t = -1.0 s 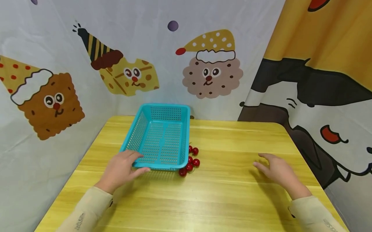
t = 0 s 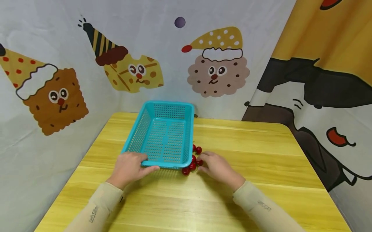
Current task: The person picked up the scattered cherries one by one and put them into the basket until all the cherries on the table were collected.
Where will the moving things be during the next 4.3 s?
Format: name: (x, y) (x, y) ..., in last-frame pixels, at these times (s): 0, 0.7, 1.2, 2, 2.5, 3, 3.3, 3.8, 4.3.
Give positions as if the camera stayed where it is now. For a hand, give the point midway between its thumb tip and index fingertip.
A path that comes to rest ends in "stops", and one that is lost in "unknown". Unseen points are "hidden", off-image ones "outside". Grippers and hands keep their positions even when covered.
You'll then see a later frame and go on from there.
red cherry: (201, 162) (204, 166) (223, 125) (173, 145) (173, 147) (174, 150) (175, 151) stops
right hand: (198, 165) (201, 169) (217, 128) (170, 147) (170, 150) (170, 150) (170, 150) (196, 124) (197, 150)

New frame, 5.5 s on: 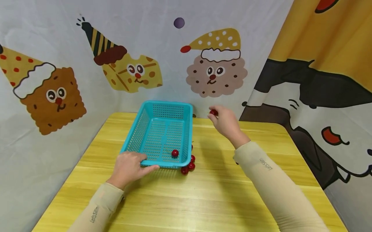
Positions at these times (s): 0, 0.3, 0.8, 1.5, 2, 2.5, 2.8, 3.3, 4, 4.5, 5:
red cherry: (213, 113) (182, 129) (176, 141) (172, 144) (176, 148) stops
red cherry: (191, 166) (191, 166) (191, 166) (191, 166) (191, 166) (191, 166) (191, 166) (191, 166) (192, 168) (193, 170) (220, 148)
right hand: (208, 114) (179, 130) (173, 142) (172, 143) (173, 143) (196, 133) (198, 156) (193, 163) (190, 169) (193, 171) (217, 148)

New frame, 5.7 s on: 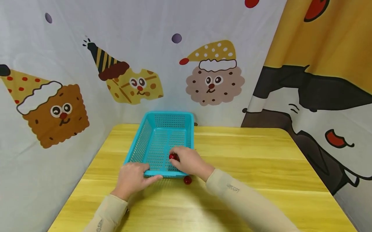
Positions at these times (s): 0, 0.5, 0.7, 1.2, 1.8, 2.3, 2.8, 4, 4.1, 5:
red cherry: (173, 157) (172, 159) (172, 160) (165, 167) stops
red cherry: (187, 180) (187, 180) (187, 180) (187, 180) (187, 180) hidden hidden (203, 142) (192, 144) (173, 156)
right hand: (171, 158) (171, 160) (171, 160) (170, 160) (171, 160) (174, 192) (182, 189) (198, 145) (188, 145) (169, 156)

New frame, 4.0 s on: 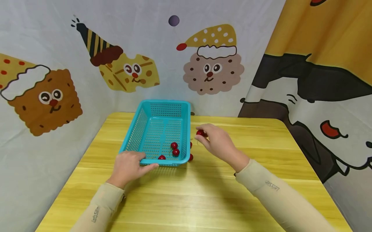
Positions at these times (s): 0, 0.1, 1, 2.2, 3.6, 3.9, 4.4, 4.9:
red cherry: (201, 133) (189, 135) (169, 146) (164, 154) (169, 154) stops
right hand: (195, 135) (185, 136) (166, 147) (165, 146) (195, 129) (188, 142) (187, 147) (190, 146)

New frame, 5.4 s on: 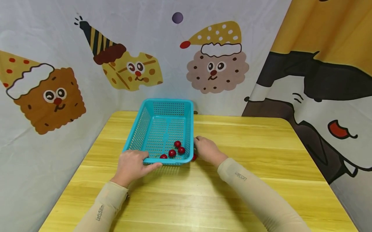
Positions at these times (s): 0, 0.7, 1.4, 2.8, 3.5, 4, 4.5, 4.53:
red cherry: hidden hidden (188, 122) (169, 147) stops
right hand: (194, 147) (197, 145) (187, 122) (172, 143) stops

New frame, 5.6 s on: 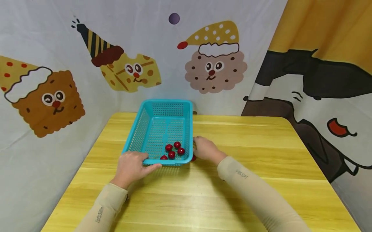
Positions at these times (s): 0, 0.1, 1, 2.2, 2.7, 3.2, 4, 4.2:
red cherry: (194, 158) (194, 158) (194, 158) (194, 158) (194, 158) (194, 158) (200, 163) (202, 159)

